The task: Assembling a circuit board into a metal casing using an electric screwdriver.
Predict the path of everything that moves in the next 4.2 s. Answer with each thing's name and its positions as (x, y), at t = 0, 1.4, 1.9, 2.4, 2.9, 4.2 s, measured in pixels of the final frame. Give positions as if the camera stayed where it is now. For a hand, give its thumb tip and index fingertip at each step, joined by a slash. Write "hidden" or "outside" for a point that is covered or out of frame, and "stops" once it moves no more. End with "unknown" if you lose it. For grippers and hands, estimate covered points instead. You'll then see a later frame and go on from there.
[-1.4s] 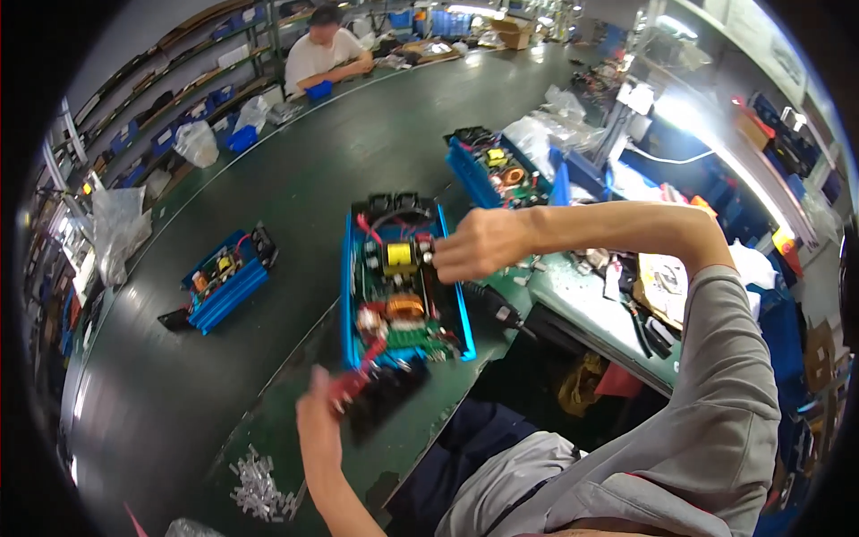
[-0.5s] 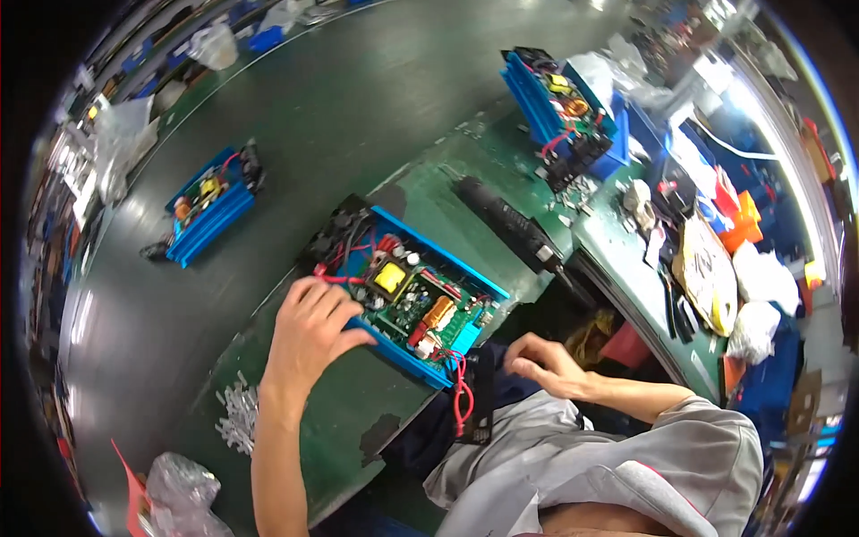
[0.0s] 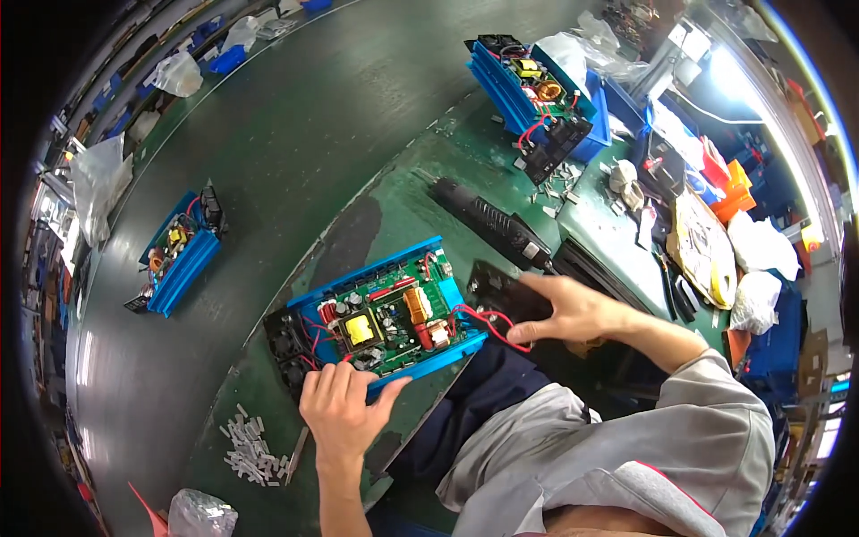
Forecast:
blue metal casing with circuit board: (384, 320) (369, 314) (359, 313) stops
black end panel with red wires: (510, 298) (407, 220) stops
metal tweezers: (295, 456) (327, 452) (310, 488) (303, 464) (293, 464) (353, 415)
small metal clip: hidden hidden hidden hidden (294, 426) (402, 377)
left hand: (397, 382)/(366, 388) (313, 457)/(302, 445) (293, 495)/(297, 487) (292, 481)/(293, 469) (287, 479)/(283, 465) (356, 406)/(349, 401)
right hand: (509, 340)/(506, 288) (440, 297)/(420, 294) (300, 434)/(291, 435) (288, 426)/(278, 430) (297, 422)/(285, 423) (420, 370)/(403, 361)

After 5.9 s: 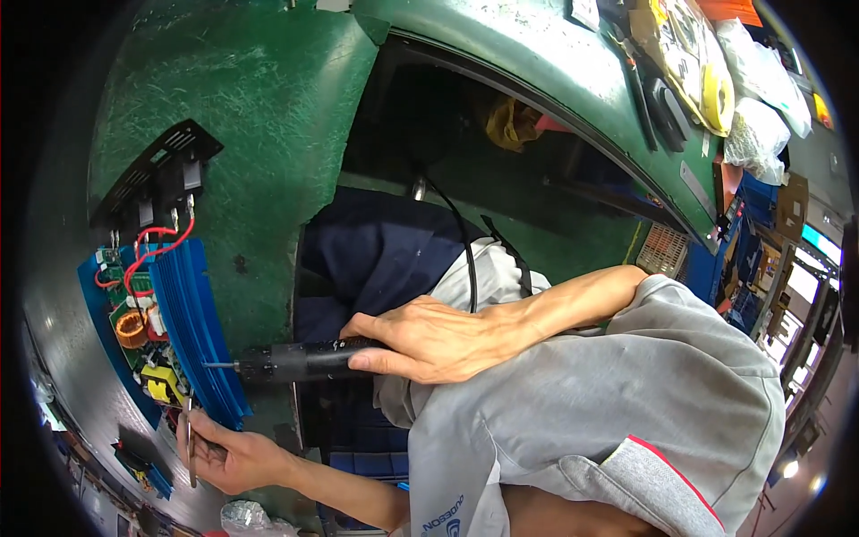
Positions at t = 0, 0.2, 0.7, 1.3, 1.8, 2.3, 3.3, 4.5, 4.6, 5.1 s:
blue metal casing with circuit board: (158, 336) (158, 336) (158, 336) (158, 336) (158, 336) (158, 336) (158, 336) (200, 331) (207, 332) (222, 339)
black electric screwdriver: (311, 361) (332, 364) (369, 348) (365, 347) (347, 355) (341, 359) (345, 352) (352, 349) stops
metal tweezers: (191, 440) (195, 444) (219, 422) (222, 419) hidden hidden (129, 338) hidden hidden hidden
left hand: (185, 417)/(176, 420) (192, 416)/(185, 418) (215, 411)/(205, 415) (219, 403)/(208, 409) (208, 462)/(207, 453) (158, 444)/(161, 444) (118, 301)/(116, 307) (250, 431)/(236, 443) (258, 424)/(240, 435) (273, 417)/(257, 431)
right hand: (351, 361)/(352, 342) (349, 328)/(386, 376) (380, 307)/(404, 367) (382, 300)/(393, 381) (381, 371)/(387, 372) (378, 372)/(400, 376) (378, 367)/(395, 369) (393, 367)/(400, 363) stops

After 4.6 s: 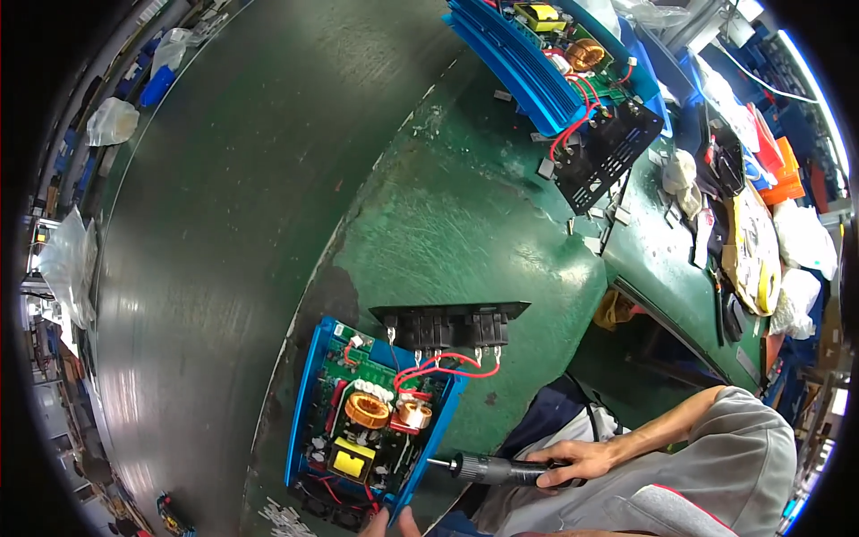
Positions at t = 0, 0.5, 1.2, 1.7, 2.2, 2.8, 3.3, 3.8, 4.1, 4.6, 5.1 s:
blue metal casing with circuit board: (370, 424) (371, 433) (372, 446) (372, 446) (375, 455) (385, 456) (372, 444) (373, 436) (373, 436) (367, 433) (363, 428)
black end panel with red wires: (448, 325) (448, 325) (448, 325) (448, 325) (448, 325) (448, 325) (443, 367) (425, 351) (439, 330) stops
black electric screwdriver: (507, 471) (508, 475) (545, 449) (500, 238) (500, 238) (500, 238) (500, 238) (500, 238) (500, 238) (558, 308) (509, 471)
metal tweezers: hidden hidden hidden hidden (300, 426) (308, 432) (299, 417) (363, 505) outside (427, 507) (405, 501)
left hand: (402, 511)/(383, 515) (404, 508)/(387, 515) (390, 516)/(385, 521) (329, 521)/(319, 520) (321, 399)/(317, 379) (326, 395)/(320, 376) (313, 382)/(307, 365) (305, 406)/(297, 390) (397, 515)/(383, 509) (415, 491)/(394, 486) (394, 483)/(378, 478)
right hand: (534, 487)/(533, 487) (536, 490)/(526, 489) (575, 474)/(560, 453) (483, 317)/(461, 288) (387, 383)/(381, 383) (400, 396)/(363, 379) (453, 373)/(426, 348) (478, 332)/(447, 318) (574, 270)/(572, 233) (589, 357)/(591, 301) (541, 494)/(530, 463)

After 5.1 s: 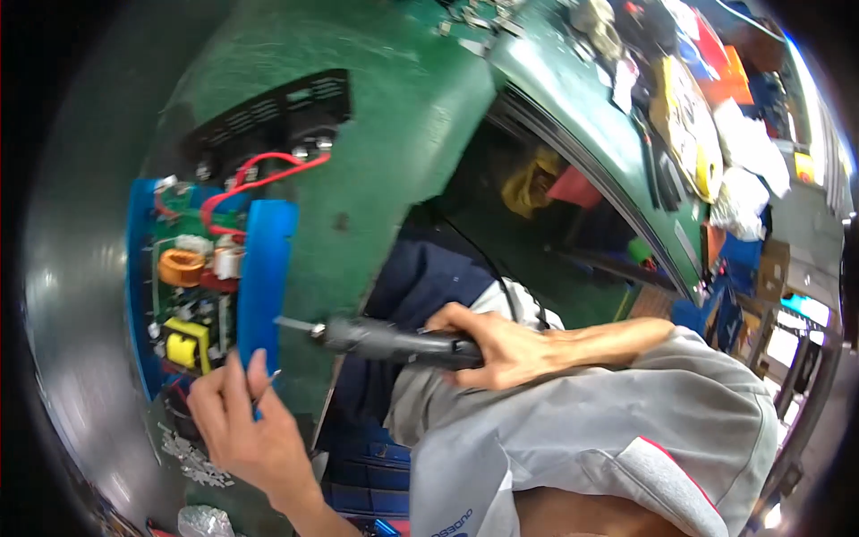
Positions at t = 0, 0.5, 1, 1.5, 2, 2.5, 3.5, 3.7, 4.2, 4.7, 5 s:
black electric screwdriver: (400, 344) (371, 352) (368, 351) (395, 362) (435, 286) (466, 283) (339, 43) stops
metal tweezers: (266, 389) (248, 404) (259, 400) (271, 395) hidden hidden (138, 294) (138, 283) (134, 296) hidden hidden
left hand: (249, 363)/(228, 358) (229, 377)/(219, 357) (235, 371)/(217, 357) (259, 362)/(235, 360) (188, 452)/(181, 451) (214, 494)/(214, 503) (137, 281)/(129, 259) (142, 251)/(141, 235) (136, 255)/(140, 240) (132, 263)/(136, 248) (130, 262)/(134, 247)
right hand: (451, 378)/(430, 335) (422, 351)/(401, 337) (419, 353)/(402, 336) (413, 327)/(423, 394) (463, 325)/(437, 280) (470, 318)/(451, 275) (181, 172)/(184, 169) (197, 178)/(185, 189) (202, 187)/(178, 200) stops

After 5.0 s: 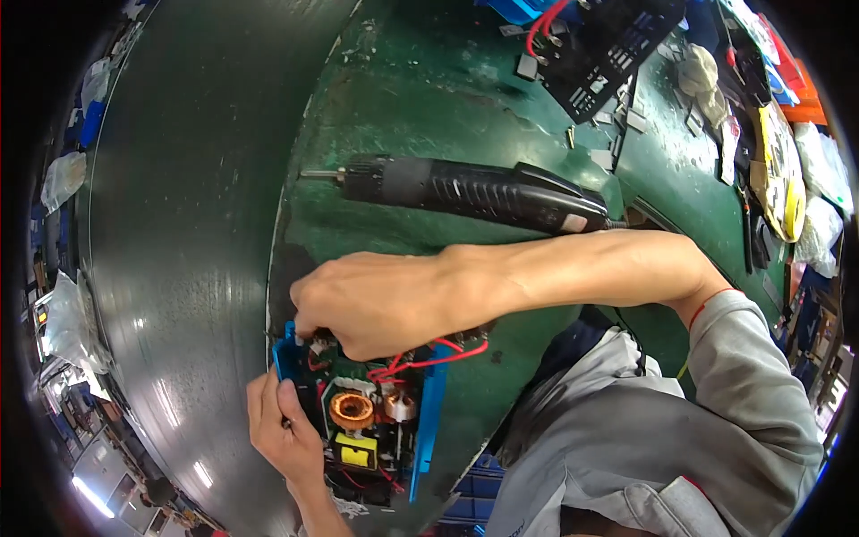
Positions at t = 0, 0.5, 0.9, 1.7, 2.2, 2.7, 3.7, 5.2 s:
black end panel with red wires: (456, 336) (422, 308) (421, 306) (417, 290) stops
black electric screwdriver: (472, 192) (472, 192) (472, 192) (472, 192) (472, 192) (472, 192) (537, 398) (518, 438)
metal tweezers: hidden hidden (348, 519) (372, 506) (401, 490) (395, 506) (386, 499) (401, 486)
small metal clip: hidden hidden hidden hidden (441, 454) (408, 460) hidden (401, 416)
left hand: (278, 385)/(274, 366) (296, 506)/(290, 503) (341, 509)/(336, 509) (449, 504)/(445, 495) (403, 493)/(393, 477) (399, 498)/(385, 494) (384, 484)/(376, 484) (396, 485)/(387, 485)
right hand: (348, 332)/(322, 336) (525, 282)/(504, 268) (518, 328)/(501, 321) (468, 498)/(448, 497) (453, 449)/(428, 450) (480, 409)/(457, 410) (569, 434)/(559, 404) (544, 415)/(535, 447)

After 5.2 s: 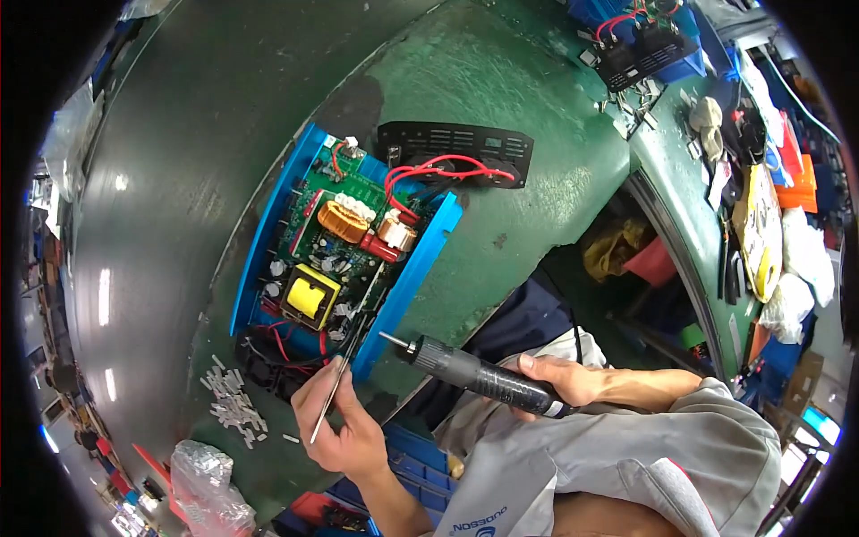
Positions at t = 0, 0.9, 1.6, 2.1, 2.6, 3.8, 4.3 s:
blue metal casing with circuit board: (341, 255) (337, 253) (346, 250) (358, 201) (362, 241) (363, 232) (363, 232)
black end panel with red wires: (454, 153) (454, 153) (454, 153) (224, 160) (235, 343) (234, 336) (234, 336)
black electric screwdriver: (481, 376) (483, 379) (526, 338) (579, 305) (570, 215) (551, 131) (551, 131)
metal tweezers: (338, 379) (377, 365) (281, 219) hidden hidden (429, 408) (408, 368)
small metal clip: hidden hidden hidden hidden hidden (431, 366) (438, 342)
left hand: (332, 375)/(323, 370) (367, 357)/(351, 335) (262, 208)/(253, 225) (297, 249)/(340, 286) (360, 309)/(424, 295) (426, 387)/(408, 384) (380, 371)/(399, 349)
right hand: (516, 354)/(491, 404) (521, 369)/(499, 398) (565, 343)/(527, 350) (621, 336)/(547, 309) (598, 261)/(543, 221) (442, 368)/(428, 350) (475, 324)/(463, 308)

